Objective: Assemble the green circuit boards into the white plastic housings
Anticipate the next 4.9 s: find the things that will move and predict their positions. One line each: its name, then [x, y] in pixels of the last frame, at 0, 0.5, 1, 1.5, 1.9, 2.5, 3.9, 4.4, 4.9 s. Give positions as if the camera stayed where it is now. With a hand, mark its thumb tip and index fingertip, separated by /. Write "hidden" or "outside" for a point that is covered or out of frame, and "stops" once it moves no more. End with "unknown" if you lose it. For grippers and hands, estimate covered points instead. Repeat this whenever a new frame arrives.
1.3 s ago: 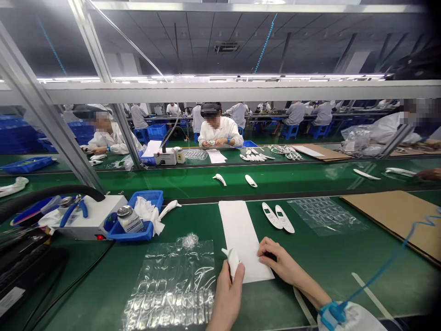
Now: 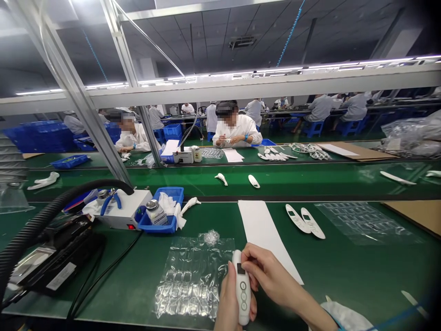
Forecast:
white thermometer housing with green circuit board: [240, 285] [235, 282] [243, 271] [263, 171] [257, 172] stops
white front cover with display window: [243, 289] [238, 284] [246, 276] hidden hidden hidden hidden hidden hidden
white thermometer housing with green circuit board: [221, 178] [221, 178] [221, 178] [205, 174] [204, 183] [204, 227] hidden hidden outside
white front cover with display window: [254, 181] [254, 181] [254, 181] [254, 181] [226, 166] [226, 243] hidden hidden outside
left hand: [228, 260]/[253, 287] [243, 267]/[249, 281] [246, 266]/[247, 259] [209, 184]/[206, 183] unknown
right hand: [242, 260]/[247, 270] [240, 259]/[242, 263] [243, 249]/[240, 256] [258, 180]/[258, 180] [230, 185]/[233, 184] [223, 226]/[220, 232] [205, 241]/[209, 249] [192, 267]/[193, 276] [185, 279]/[190, 288]

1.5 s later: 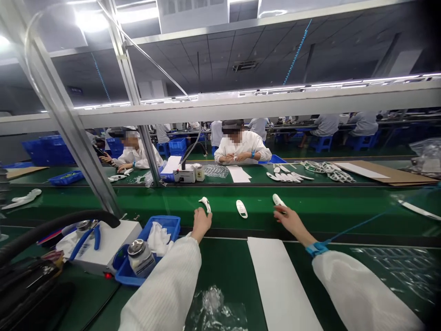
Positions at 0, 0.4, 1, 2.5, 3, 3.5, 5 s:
white thermometer housing with green circuit board: [205, 204] [203, 225] outside hidden hidden hidden hidden
white front cover with display window: [242, 209] [232, 208] outside hidden hidden outside hidden
right hand: [270, 209]/[271, 209] [236, 212]/[240, 212] [229, 299]/[224, 308] [201, 322]/outside outside outside outside

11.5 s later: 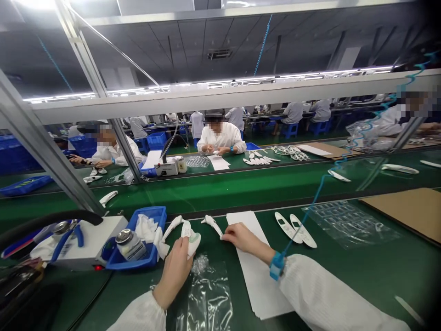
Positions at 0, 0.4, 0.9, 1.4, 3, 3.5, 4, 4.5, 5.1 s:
white thermometer housing with green circuit board: [194, 244] [178, 310] outside outside outside [243, 255] [210, 199] stops
white front cover with display window: hidden [181, 313] outside outside outside [243, 253] hidden hidden hidden
white thermometer housing with green circuit board: [212, 223] [212, 227] [212, 227] [212, 227] [212, 227] [212, 227] [212, 227] [211, 226] [206, 287]
white front cover with display window: [185, 231] [186, 245] stops
long white backing sheet: [256, 262] [256, 262] [255, 260] [251, 296] [247, 297] [255, 279] [260, 269] [258, 262] [258, 262]
left hand: [188, 252]/[190, 242] [185, 288]/[191, 286] outside outside unknown
right hand: [223, 237]/[228, 241] [261, 299]/[260, 308] [262, 296]/[264, 310] [254, 320]/outside outside [245, 238]/[243, 237] [263, 233]/[259, 225] [221, 238]/[225, 235] [205, 260]/[204, 267]

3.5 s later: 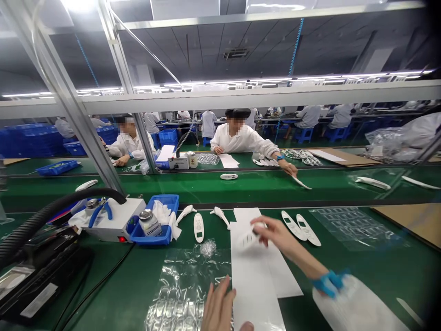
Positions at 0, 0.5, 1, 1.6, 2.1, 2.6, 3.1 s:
white thermometer housing with green circuit board: [249, 239] [222, 189] stops
white thermometer housing with green circuit board: [220, 215] [220, 215] [220, 215] [216, 260] [158, 308] outside hidden
white front cover with display window: [198, 227] [198, 227] [198, 227] [198, 227] [197, 230] [187, 248] hidden
long white backing sheet: [258, 263] [262, 257] [262, 250] stops
right hand: [252, 226]/[250, 226] [268, 227]/[265, 219] [228, 227]/[232, 225] [216, 238]/[214, 244] [203, 243]/[204, 245] [191, 247]/[189, 252] [176, 284]/[177, 293]

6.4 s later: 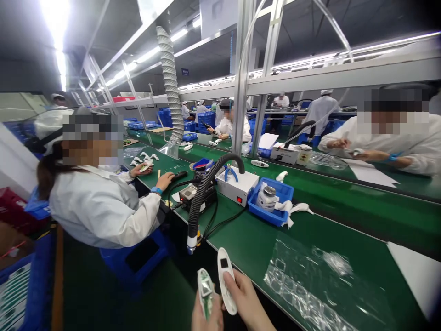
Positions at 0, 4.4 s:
white thermometer housing with green circuit board: [205, 292] outside
white front cover with display window: [226, 279] outside
left hand: [201, 285]/[205, 282] [387, 315]/outside
right hand: [220, 271]/[219, 285] outside

